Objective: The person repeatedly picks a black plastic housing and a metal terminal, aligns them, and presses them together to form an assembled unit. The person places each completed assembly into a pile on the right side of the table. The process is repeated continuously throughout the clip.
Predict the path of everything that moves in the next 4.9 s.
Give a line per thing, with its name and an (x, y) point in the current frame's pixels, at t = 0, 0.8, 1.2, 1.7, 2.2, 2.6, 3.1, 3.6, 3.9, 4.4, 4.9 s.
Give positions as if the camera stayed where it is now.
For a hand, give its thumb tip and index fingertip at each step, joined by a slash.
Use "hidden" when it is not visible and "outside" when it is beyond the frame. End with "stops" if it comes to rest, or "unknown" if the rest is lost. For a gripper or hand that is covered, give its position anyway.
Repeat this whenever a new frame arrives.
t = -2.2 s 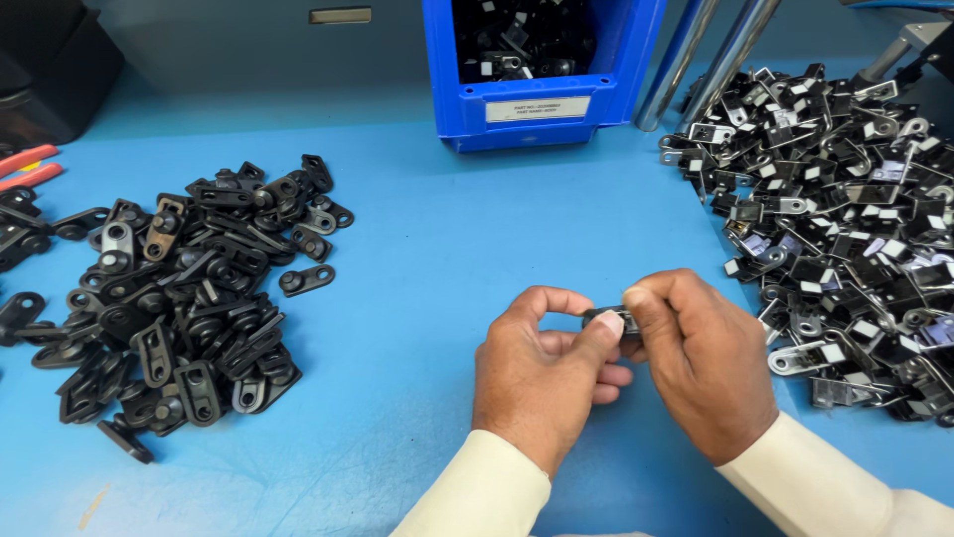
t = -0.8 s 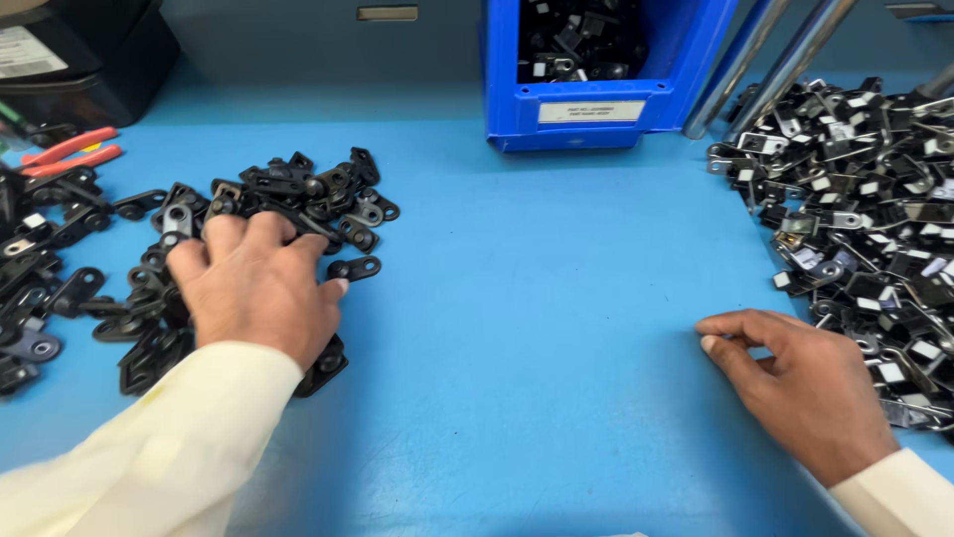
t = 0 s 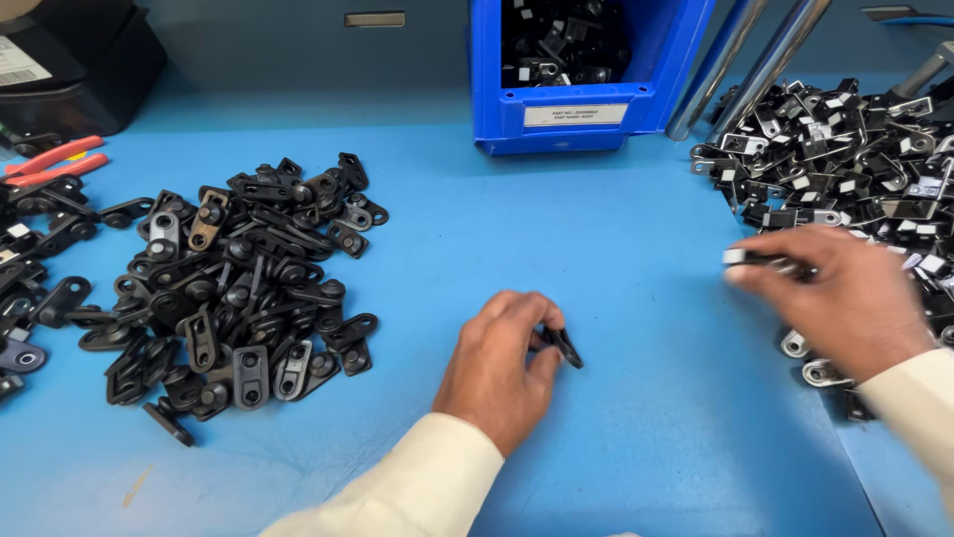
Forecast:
black plastic housing: (562, 345) (580, 373) (564, 356) (563, 353) (557, 347) hidden hidden hidden (574, 321) (573, 325) (574, 330)
metal terminal with white pad: (763, 261) (701, 313) (687, 321) (585, 340) (573, 337) (573, 350) (575, 327) (579, 324) (583, 320) (576, 326) (575, 332)
left hand: (555, 352)/(556, 324) (561, 394)/(566, 361) (540, 363)/(538, 344) (545, 346)/(542, 352) (540, 342)/(538, 347) (549, 344)/(545, 349) (550, 327)/(556, 322) (553, 334)/(540, 298) (575, 334)/(552, 309) (562, 347)/(547, 323) (585, 349)/(559, 317)
right hand: (732, 283)/(740, 260) (697, 329)/(707, 300) (686, 341)/(694, 313) (587, 361)/(589, 328) (581, 356)/(581, 324) (585, 370)/(572, 337) (576, 342)/(570, 320) (579, 341)/(575, 315) (595, 327)/(584, 314) (583, 316)/(581, 312) (601, 316)/(595, 341)

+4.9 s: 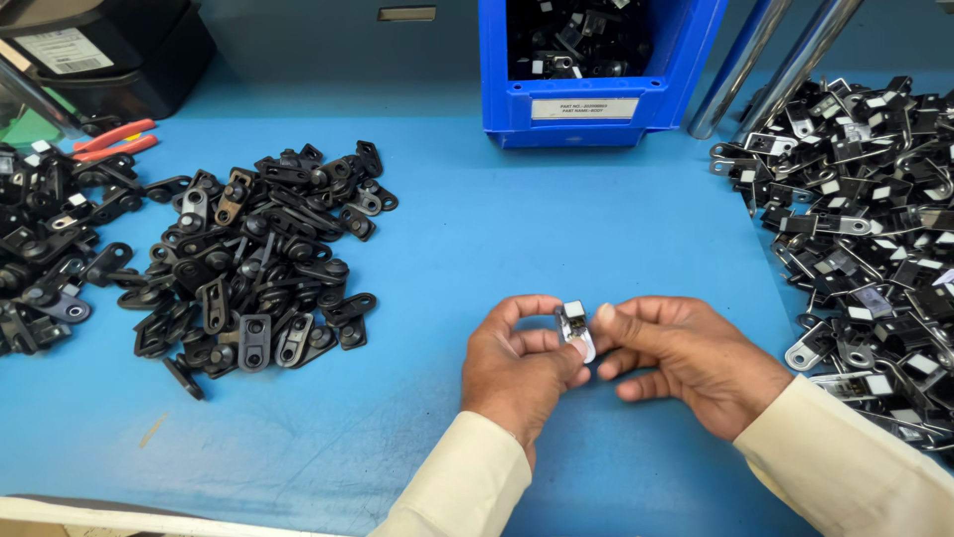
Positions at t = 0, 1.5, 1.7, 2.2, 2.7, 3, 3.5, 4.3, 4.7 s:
black plastic housing: (568, 324) (576, 320) (581, 322) (586, 328) (576, 321) (578, 311) (591, 314) (600, 318) (605, 315)
metal terminal with white pad: (577, 328) (581, 322) (584, 324) (590, 328) (577, 325) (581, 314) (591, 319) (609, 318) (612, 315)
left hand: (584, 345)/(562, 312) (585, 340)/(566, 306) (587, 344)/(570, 304) (594, 350)/(576, 310) (583, 338)/(562, 311) (590, 328)/(577, 276) (602, 326)/(578, 294) (596, 302)/(585, 298) (591, 293)/(590, 310)
right hand: (606, 314)/(600, 340) (608, 339)/(593, 351) (612, 339)/(598, 352) (614, 336)/(598, 352) (607, 339)/(612, 337) (604, 336)/(594, 350) (626, 324)/(613, 326) (639, 317)/(620, 327) (629, 326)/(617, 334)

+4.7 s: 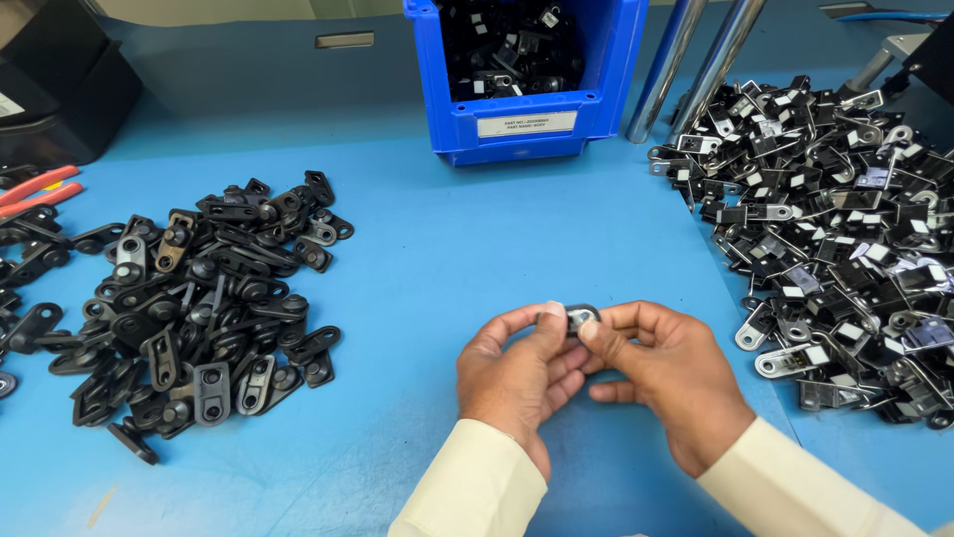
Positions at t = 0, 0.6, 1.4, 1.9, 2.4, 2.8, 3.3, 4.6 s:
black plastic housing: (571, 319) (557, 308) (569, 335) (538, 340) hidden hidden hidden hidden
metal terminal with white pad: (577, 318) (566, 305) (575, 337) (545, 340) hidden hidden hidden hidden
black plastic housing: hidden hidden hidden hidden hidden (301, 201) (566, 357) (566, 345)
metal terminal with white pad: (756, 327) (756, 327) (756, 327) (756, 327) (756, 327) (756, 327) (763, 325) (650, 314)
left hand: (555, 300)/(556, 315) (553, 294)/(539, 306) (584, 342)/(569, 334) (538, 333)/(522, 332) (341, 300)/(351, 289) (309, 225)/(292, 191) (554, 361)/(567, 351) (553, 343)/(535, 337)
right hand: (594, 327)/(585, 335) (599, 325)/(610, 281) (596, 321)/(584, 330) (550, 326)/(538, 333) (592, 335)/(587, 324) (647, 366)/(638, 355) (756, 335)/(763, 314) (632, 327)/(642, 296)

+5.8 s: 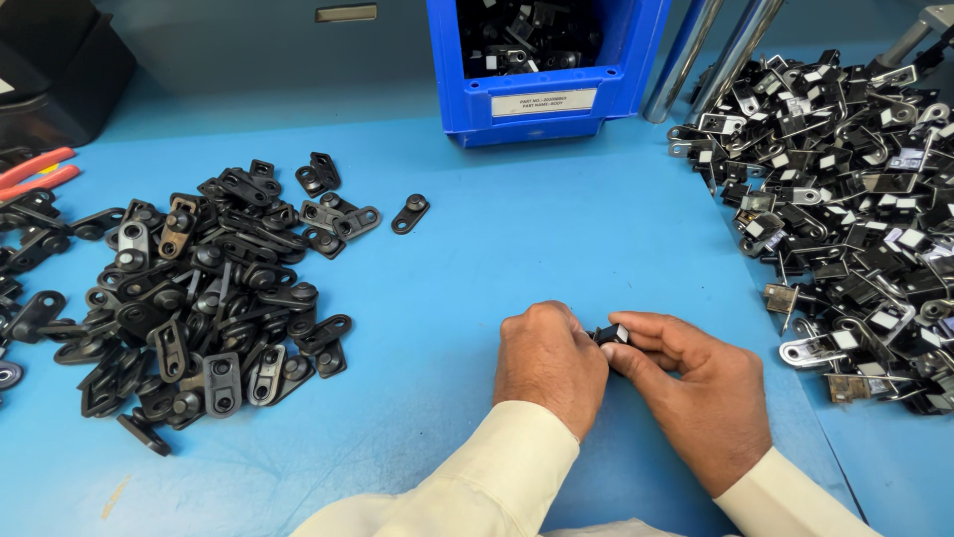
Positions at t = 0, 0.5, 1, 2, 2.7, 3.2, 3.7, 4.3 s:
black plastic housing: (595, 339) (598, 340) (601, 340) (580, 327) (582, 322) (578, 333) (558, 322) (571, 325)
metal terminal with white pad: (613, 334) (619, 328) (607, 325) (597, 326) (592, 325) (585, 337) (564, 327) (575, 330)
left hand: (578, 335)/(577, 344) (590, 343)/(590, 329) (598, 341)/(569, 314) (583, 348)/(558, 327) (598, 341)/(579, 306) (589, 351)/(575, 314) (568, 334)/(549, 306) (576, 349)/(566, 310)
right hand: (616, 354)/(620, 320) (617, 345)/(615, 317) (620, 317)/(608, 316) (595, 325)/(602, 314) (600, 319)/(605, 336) (596, 320)/(594, 338) (583, 347)/(570, 329) (596, 335)/(585, 348)

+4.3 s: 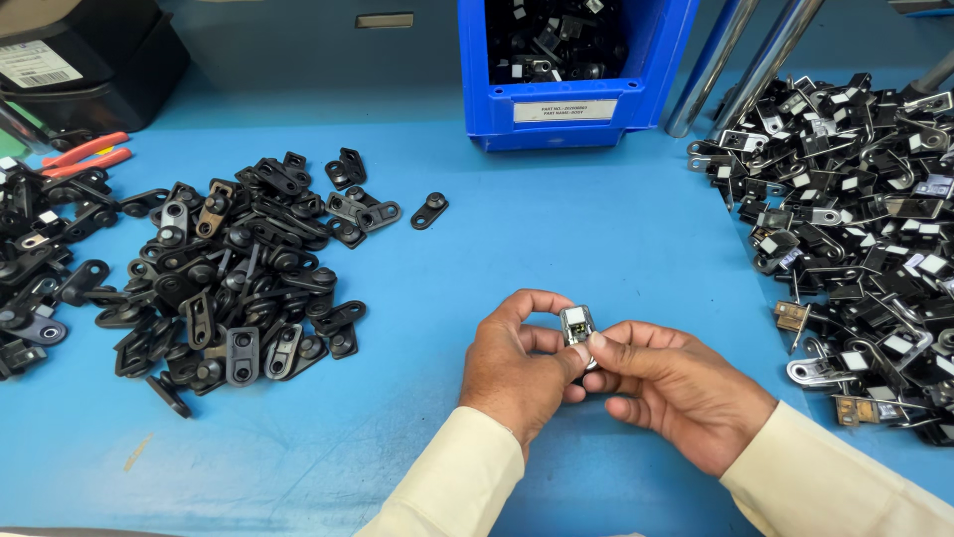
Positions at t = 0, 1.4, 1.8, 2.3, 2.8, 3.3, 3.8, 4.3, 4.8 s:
black plastic housing: (578, 331) (562, 315) (565, 309) (596, 320) (586, 328) (588, 324) (565, 321) (591, 326) (574, 347)
metal terminal with white pad: (580, 333) (559, 313) (562, 309) (601, 317) (592, 322) (589, 322) (565, 321) (591, 326) (574, 346)
left hand: (582, 354)/(574, 315) (573, 316)/(534, 301) (578, 307)/(539, 299) (576, 304)/(592, 315) (592, 315)/(580, 322) (571, 302)/(589, 329) (550, 303)/(565, 331) (549, 317)/(549, 315) (565, 363)/(563, 334)
right hand: (603, 343)/(592, 355) (601, 333)/(594, 347) (599, 324)/(586, 325) (628, 308)/(612, 314) (616, 328)/(603, 337) (611, 316)/(601, 342) (625, 315)/(611, 303) (610, 318)/(603, 321) (596, 329)/(592, 340)

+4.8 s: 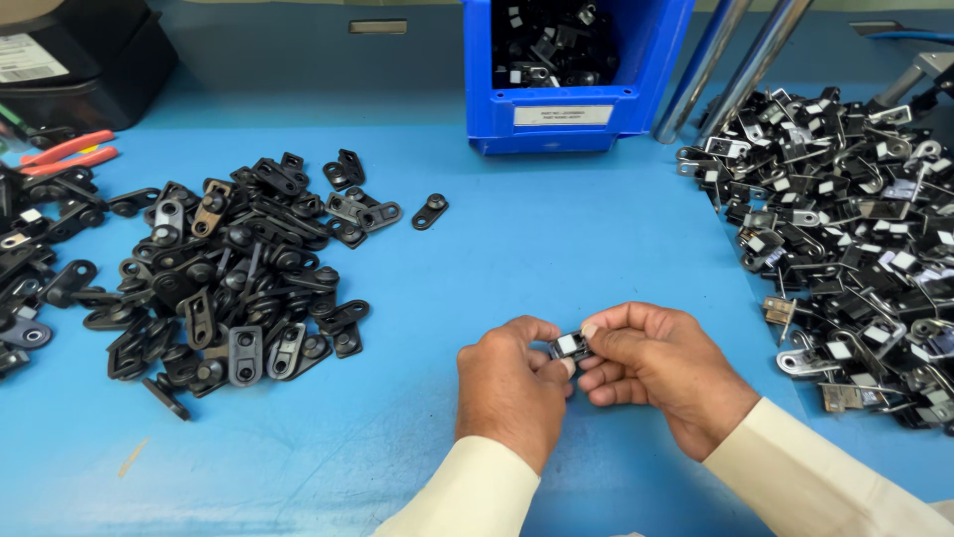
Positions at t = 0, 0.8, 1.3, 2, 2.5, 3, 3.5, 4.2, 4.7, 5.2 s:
black plastic housing: (429, 212) (434, 205) (536, 302) (518, 321) (547, 344) (585, 355) (594, 358) (594, 360) (585, 334) (578, 336)
metal terminal with white pad: hidden hidden (658, 287) (634, 285) (630, 290) (601, 344) (603, 345) (598, 338) (590, 334) (585, 329)
left hand: (563, 361)/(560, 333) (447, 221)/(429, 199) (529, 293)/(530, 279) (523, 330)/(509, 347) (527, 328)/(525, 337) (558, 335)/(559, 346) (569, 342)/(579, 359) (582, 352)/(579, 346) (583, 346)/(565, 326) (575, 348)/(565, 314)
right hand: (591, 328)/(587, 340) (710, 319)/(709, 299) (668, 286)/(657, 260) (625, 297)/(632, 268) (630, 305)/(642, 265) (596, 359)/(608, 327) (602, 361)/(610, 331) (602, 342)/(606, 333) (615, 332)/(608, 334) (614, 317)/(611, 313)

